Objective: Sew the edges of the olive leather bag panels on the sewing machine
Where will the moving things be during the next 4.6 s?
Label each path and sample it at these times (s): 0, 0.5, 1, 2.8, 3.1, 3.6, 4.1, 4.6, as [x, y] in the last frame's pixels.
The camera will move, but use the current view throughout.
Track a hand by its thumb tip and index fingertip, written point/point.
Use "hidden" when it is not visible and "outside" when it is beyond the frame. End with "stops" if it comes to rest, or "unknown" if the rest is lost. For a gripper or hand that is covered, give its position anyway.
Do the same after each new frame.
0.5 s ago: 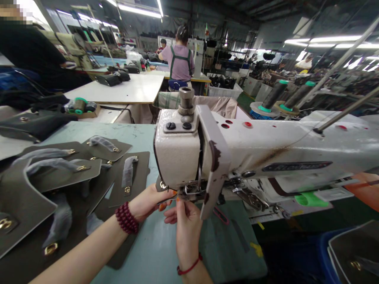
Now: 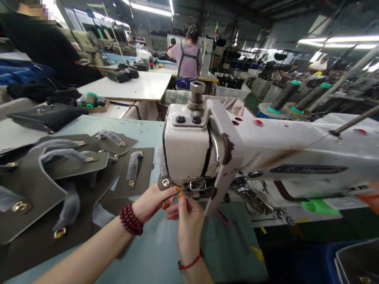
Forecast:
olive leather bag panel with wrapped handle: [165, 174] [157, 171] [149, 184] [145, 202] [145, 202] [145, 202] [150, 199] [148, 201]
olive leather bag panel with wrapped handle: [113, 142] [113, 142] [113, 142] [141, 141] [129, 150] [132, 133] [113, 141] [113, 141]
pink thread snips: [223, 217] [223, 217] [223, 217] [192, 224] [164, 191] [183, 203] [200, 214] [217, 225]
right hand: [182, 195]/[173, 206] [183, 195]/[175, 207] [186, 195]/[183, 213] [190, 228]/[189, 222] [170, 195]/[171, 194] unknown

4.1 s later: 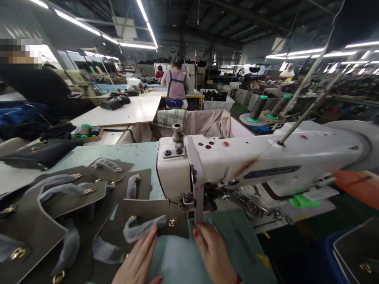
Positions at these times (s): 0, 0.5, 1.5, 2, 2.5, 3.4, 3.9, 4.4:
olive leather bag panel with wrapped handle: [151, 222] [149, 225] [145, 227] [144, 224] [140, 227] [142, 224] [140, 218] [138, 209]
pink thread snips: [200, 228] [217, 237] stops
left hand: [160, 268]/[162, 241] [151, 261]/[155, 236] [170, 221]/[173, 209] [172, 219]/[173, 209] [173, 220]/[169, 211] [176, 219]/[173, 214] unknown
right hand: [198, 231]/[193, 224] [184, 226]/[181, 241] [188, 215]/[183, 231] [192, 222]/[183, 232] [187, 227]/[180, 237] [187, 224]/[180, 240] [186, 215]/[179, 231] [184, 210]/[180, 232]

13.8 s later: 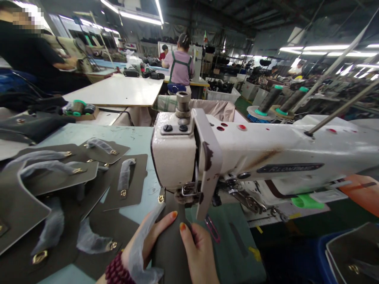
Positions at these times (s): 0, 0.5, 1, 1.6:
olive leather bag panel with wrapped handle: [169, 243] [169, 234] [168, 228] [169, 230]
left hand: [175, 210]/[179, 205] [173, 197]/[180, 191] [176, 203]/[185, 187] [180, 196]/[184, 190]
right hand: [184, 222]/[183, 243] [185, 208]/[180, 225] [184, 203]/[180, 219] [184, 203]/[181, 203]

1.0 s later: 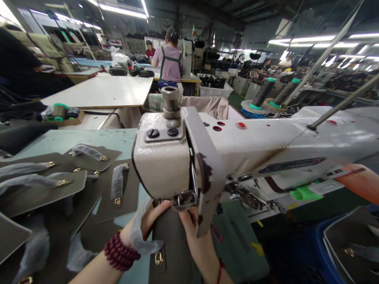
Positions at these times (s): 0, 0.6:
left hand: [174, 209]/[182, 190] [177, 201]/[182, 193]
right hand: [183, 207]/[179, 224] [183, 208]/[179, 207]

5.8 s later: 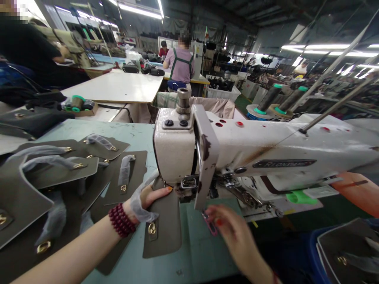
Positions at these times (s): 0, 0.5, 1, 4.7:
olive leather bag panel with wrapped handle: hidden [163, 211] [165, 209] [165, 202]
right hand: [226, 210]/[216, 207] [177, 201]/[172, 216] [177, 197]/[173, 211] [179, 205]/[175, 211]

